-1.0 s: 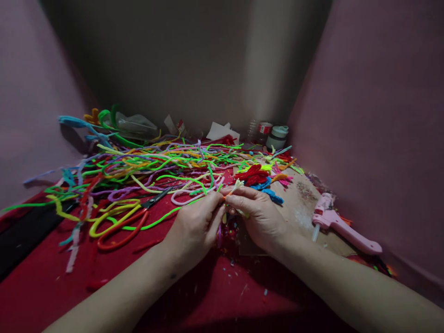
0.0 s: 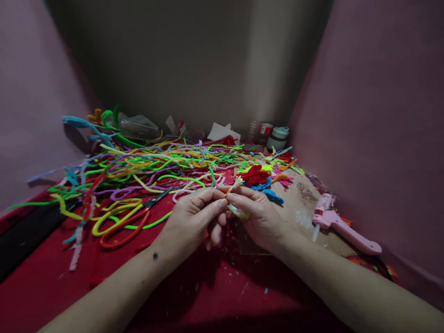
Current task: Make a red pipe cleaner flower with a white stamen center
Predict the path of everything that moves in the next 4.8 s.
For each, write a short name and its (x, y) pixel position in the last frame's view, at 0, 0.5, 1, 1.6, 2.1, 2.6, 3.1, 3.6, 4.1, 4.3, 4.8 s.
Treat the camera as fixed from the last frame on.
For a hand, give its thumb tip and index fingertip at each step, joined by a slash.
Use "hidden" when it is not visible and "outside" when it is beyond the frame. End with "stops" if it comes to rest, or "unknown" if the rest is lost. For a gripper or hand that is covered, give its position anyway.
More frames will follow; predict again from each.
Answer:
yellow tape roll with white core: (238, 212) (238, 212) (234, 208) (232, 211) (231, 210) (230, 208) (231, 209) (229, 212) (233, 205) (233, 204) (231, 208)
left hand: (229, 200)/(227, 212) (222, 205)/(227, 200) (224, 196)/(225, 199) (224, 200)/(223, 197) (217, 207)/(228, 194) (219, 204)/(228, 197) (224, 197)/(222, 211) (228, 202)/(227, 213) (220, 206)/(226, 206) (222, 204)/(226, 209) (225, 200)/(224, 218)
right hand: (229, 197)/(222, 193) (227, 196)/(226, 197) (226, 199)/(220, 196) (226, 200)/(224, 199) (226, 199)/(220, 199) (225, 202)/(218, 198) (225, 201)/(216, 192) (226, 201)/(224, 202) (229, 195)/(226, 193) (229, 194)/(226, 196) (230, 197)/(220, 189)

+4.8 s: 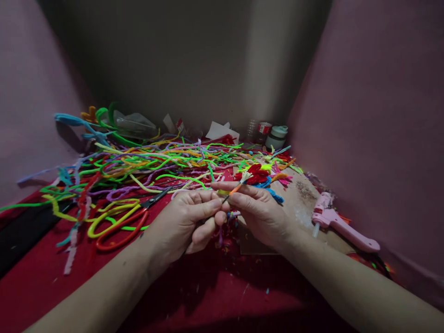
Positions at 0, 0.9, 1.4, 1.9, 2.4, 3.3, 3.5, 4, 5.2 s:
yellow tape roll with white core: (232, 208) (236, 207) (240, 215) (240, 205) (237, 206) (239, 208) (239, 212) (235, 204) (236, 206)
left hand: (226, 200)/(226, 218) (229, 206)/(228, 219) (226, 214)/(234, 224) (224, 205)/(225, 202) (222, 202)/(227, 201) (229, 207)/(231, 220) (226, 208)/(230, 223) (220, 205)/(227, 200) (230, 210)/(233, 225)
right hand: (231, 196)/(221, 188) (231, 199)/(221, 187) (239, 207)/(226, 198) (232, 191)/(230, 189) (230, 194)/(226, 188) (232, 197)/(222, 190) (232, 203)/(225, 196) (229, 196)/(226, 192) (231, 201)/(224, 195)

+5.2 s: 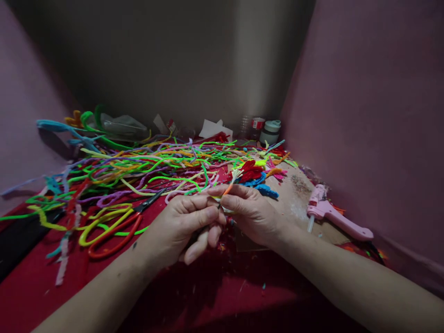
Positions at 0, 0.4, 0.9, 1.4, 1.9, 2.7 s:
white stamen on orange-wrapped wire stem: (228, 189) (232, 183) (232, 181) (233, 184) (242, 203) (243, 209)
yellow tape roll with white core: (225, 205) (228, 202) (229, 199) (238, 205) (255, 221) (264, 222)
left hand: (221, 209)/(224, 225) (225, 205)/(229, 204) (219, 201)/(224, 203) (218, 202)/(221, 211) (230, 211)/(227, 223) (234, 223)/(233, 225)
right hand: (221, 201)/(213, 195) (222, 192)/(219, 189) (224, 189)/(214, 190) (234, 196)/(224, 202) (248, 210)/(242, 225) (252, 207)/(248, 217)

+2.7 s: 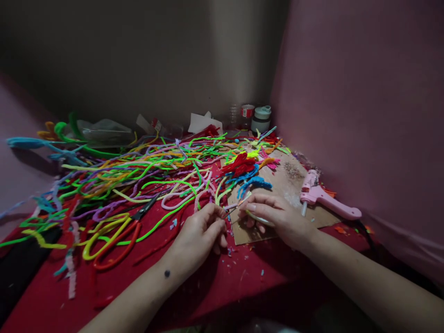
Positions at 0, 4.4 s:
white stamen on orange-wrapped wire stem: (237, 206) (245, 212)
yellow tape roll with white core: (257, 217) (267, 217)
left hand: (230, 221)/(229, 222) (202, 231)/(203, 229)
right hand: (244, 205)/(243, 214) (256, 208)/(252, 213)

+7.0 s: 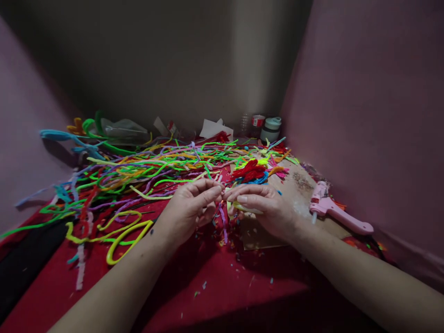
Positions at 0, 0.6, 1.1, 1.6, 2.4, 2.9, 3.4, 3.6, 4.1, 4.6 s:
white stamen on orange-wrapped wire stem: (221, 188) (226, 194) (226, 198) (225, 197) (228, 194) (229, 194) (229, 195) (229, 194) (230, 193) hidden
yellow tape roll with white core: (245, 206) (244, 211) (248, 222) (245, 220) (244, 213) (249, 219) (252, 222) (251, 225) (250, 230) (243, 243)
left hand: (223, 190)/(223, 190) (235, 206)/(234, 205) (239, 218)/(236, 220) (239, 213)/(233, 217) (234, 202)/(234, 205) (238, 208)/(235, 212) (243, 213)/(238, 213) (243, 215)/(237, 215) (239, 219)/(238, 217) (239, 250)/(246, 248)
right hand: (238, 201)/(231, 200) (236, 213)/(226, 205) (238, 228)/(227, 213) (234, 225)/(232, 198) (236, 216)/(235, 199) (241, 222)/(235, 203) (245, 230)/(238, 198) (247, 236)/(238, 199) (242, 240)/(234, 204) (236, 264)/(221, 266)

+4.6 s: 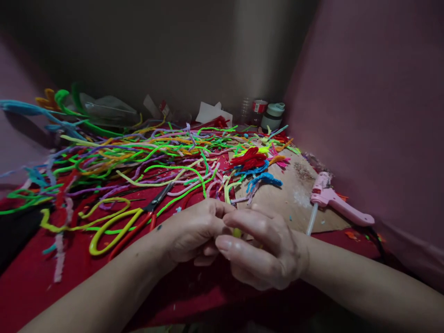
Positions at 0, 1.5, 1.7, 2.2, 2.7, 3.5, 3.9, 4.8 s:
white stamen on orange-wrapped wire stem: hidden hidden (239, 174) (224, 169) (213, 161) (218, 168) (210, 164) (211, 171)
yellow tape roll with white core: (241, 233) (270, 211) (274, 218) stops
red pipe cleaner petal: hidden hidden hidden hidden hidden (251, 154) (260, 150) (235, 165)
left hand: (238, 241)/(245, 240) (223, 192)/(218, 203) (232, 197)/(225, 208) (224, 186)/(221, 177) (217, 179)/(216, 178) (222, 183)/(218, 182) (219, 176)/(222, 178) (231, 190)/(220, 191)
right hand: (234, 256)/(218, 260) (256, 205)/(249, 204) (237, 187)/(236, 187) (227, 167)/(228, 185) (271, 151)/(263, 156) (265, 157)/(256, 157) (278, 141)/(268, 139) (296, 174)/(285, 165)

